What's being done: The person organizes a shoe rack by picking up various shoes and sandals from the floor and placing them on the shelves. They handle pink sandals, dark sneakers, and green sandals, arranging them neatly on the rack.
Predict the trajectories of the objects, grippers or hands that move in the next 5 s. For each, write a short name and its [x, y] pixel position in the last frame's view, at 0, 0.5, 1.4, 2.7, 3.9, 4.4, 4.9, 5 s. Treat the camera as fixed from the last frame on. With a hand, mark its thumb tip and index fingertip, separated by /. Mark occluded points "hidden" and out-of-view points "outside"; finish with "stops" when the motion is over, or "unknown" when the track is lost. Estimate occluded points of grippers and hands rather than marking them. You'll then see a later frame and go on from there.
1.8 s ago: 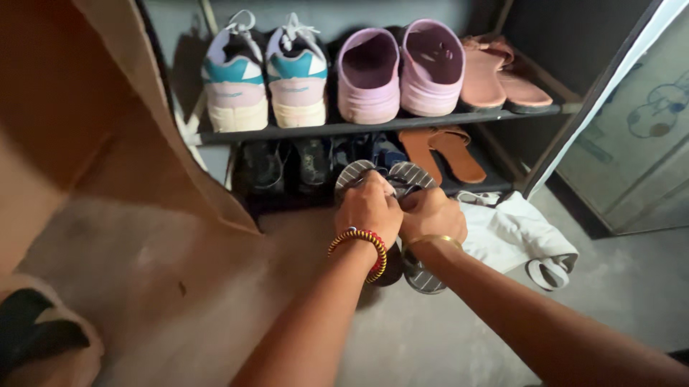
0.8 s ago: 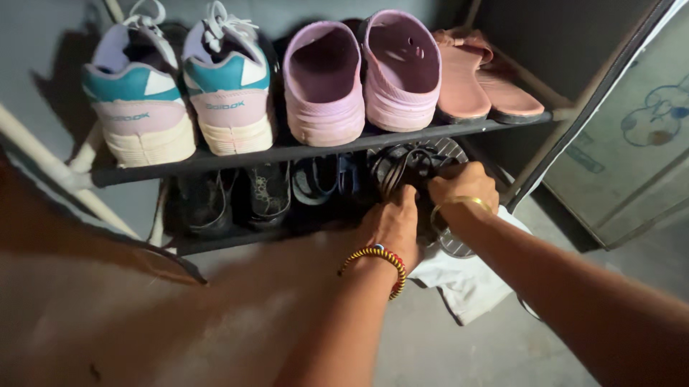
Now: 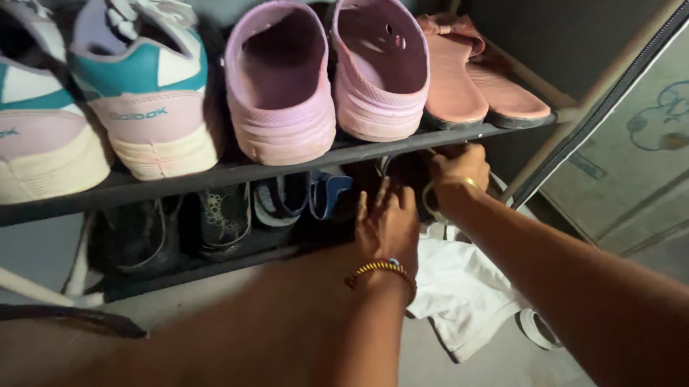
grey patterned flip-flop: [444, 183] [434, 172] [435, 174] [427, 173] stops
left hand: [408, 216]/[406, 197] [397, 209]/[396, 196] [403, 191]/[390, 174] [298, 278]/[253, 218] outside outside outside outside
right hand: [437, 158]/[456, 154] [434, 185]/[439, 155] [428, 201]/[429, 167] [364, 236]/[382, 196] outside/[147, 386] outside outside outside

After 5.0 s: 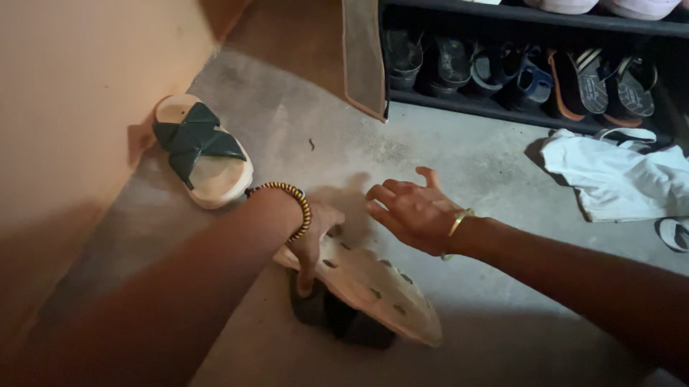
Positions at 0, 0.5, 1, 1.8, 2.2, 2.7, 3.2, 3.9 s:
cream sandal with green straps: [361, 290] [361, 290] [363, 169] [316, 139] [311, 143] [302, 143] [318, 136] [316, 136]
cream sandal with green straps: [202, 151] [202, 151] [202, 151] [202, 151] [185, 151] [197, 161] [238, 158] [269, 157]
left hand: [305, 294]/[334, 231] [345, 244]/[354, 216] [335, 198]/[336, 202] [301, 149]/[307, 161] [255, 158]/[231, 148] [212, 139]/[183, 123] [241, 120]/[214, 120] [271, 114]/[270, 122]
right hand: [375, 210]/[375, 202] [401, 193]/[400, 188] [455, 84]/[417, 127] [336, 131]/[350, 125] [334, 140]/[347, 130] [334, 149]/[340, 129] [361, 146]/[357, 121] [352, 149]/[355, 120]

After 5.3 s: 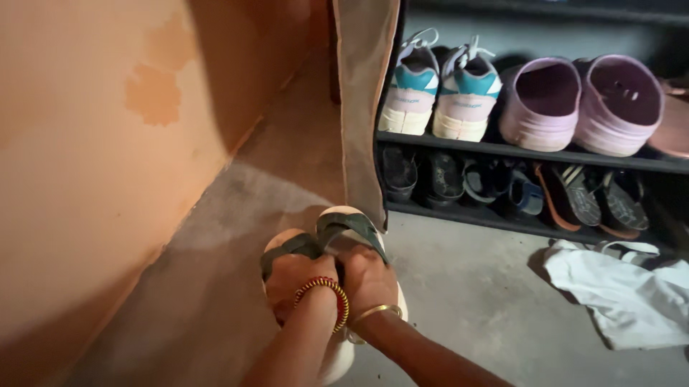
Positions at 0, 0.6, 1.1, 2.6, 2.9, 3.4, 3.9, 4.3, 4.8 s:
cream sandal with green straps: [361, 263] [415, 247] [510, 177] outside outside outside outside outside outside
cream sandal with green straps: [301, 290] [346, 260] [434, 191] outside outside outside outside outside outside
left hand: [326, 253]/[307, 273] [402, 223]/[376, 225] [512, 153]/[491, 159] outside outside outside outside outside outside
right hand: [338, 272]/[340, 260] [402, 226]/[412, 225] [521, 160]/[529, 161] outside outside outside outside outside outside

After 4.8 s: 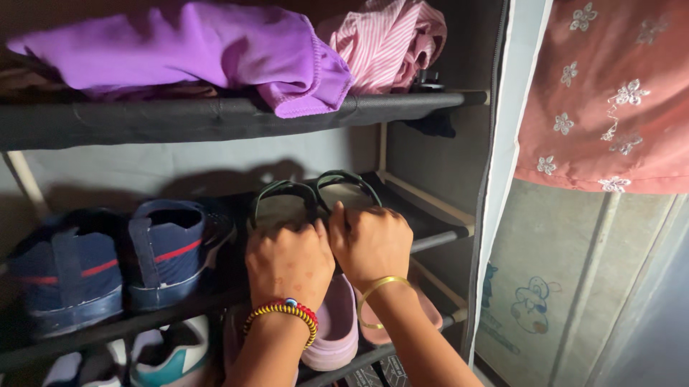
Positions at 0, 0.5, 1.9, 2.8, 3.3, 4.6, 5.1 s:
cream sandal with green straps: [353, 204] [349, 202] [337, 210] [332, 221] stops
cream sandal with green straps: [286, 215] [284, 213] [276, 221] [268, 232] stops
left hand: [319, 224]/[308, 249] [323, 226]/[302, 235] [318, 263]/[261, 222] outside/[295, 374] outside outside outside
right hand: [334, 210]/[347, 231] [339, 212]/[355, 216] [334, 243]/[372, 207] outside/[367, 352] outside outside outside

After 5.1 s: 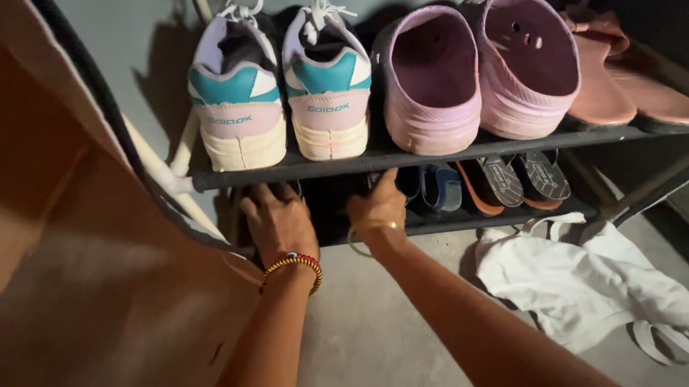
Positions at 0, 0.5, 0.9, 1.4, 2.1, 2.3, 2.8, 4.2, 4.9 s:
thin black flip-flop: [274, 204] [281, 198] [301, 198] [328, 212] [385, 172] outside hidden outside outside
thin black flip-flop: [364, 196] [355, 192] [370, 185] [413, 195] [514, 76] outside hidden outside outside
left hand: [293, 201]/[280, 188] [294, 199]/[297, 194] [311, 205]/[316, 211] [353, 215]/[343, 213] [542, 113]/[463, 19] unknown
right hand: [353, 198]/[381, 176] [362, 185]/[371, 187] [385, 186]/[388, 192] [440, 229]/[419, 197] outside outside unknown

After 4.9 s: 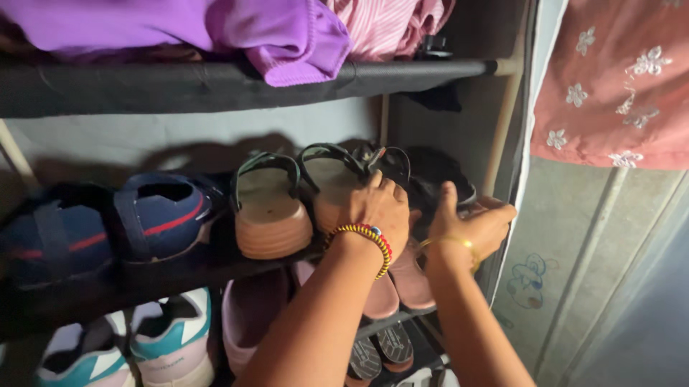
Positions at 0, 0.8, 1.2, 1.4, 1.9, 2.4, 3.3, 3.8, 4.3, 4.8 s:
thin black flip-flop: [441, 181] [431, 178] [425, 183] stops
navy sneaker with red stripe: [59, 242] [59, 242] [59, 242] [59, 242] [60, 226] [63, 224] [41, 233] outside outside outside
navy sneaker with red stripe: [167, 218] [167, 218] [167, 218] [167, 218] [154, 214] [152, 216] [140, 221] [88, 228] [87, 225] [65, 242]
left hand: [416, 212]/[396, 190] [385, 220]/[382, 192] [257, 223]/[259, 167] [179, 232]/[135, 174] [89, 234]/[10, 183] [119, 254]/[27, 197] [107, 268]/outside [49, 275]/outside [44, 273]/outside [228, 245]/[158, 173]
right hand: [448, 191]/[481, 204] [427, 199]/[464, 195] [271, 213]/[281, 205] [186, 231]/[198, 200] [139, 231]/[195, 180] [113, 266]/[196, 180] [98, 280]/[197, 241] [47, 289]/[153, 250] [57, 275]/[148, 228] [246, 210]/[268, 194]

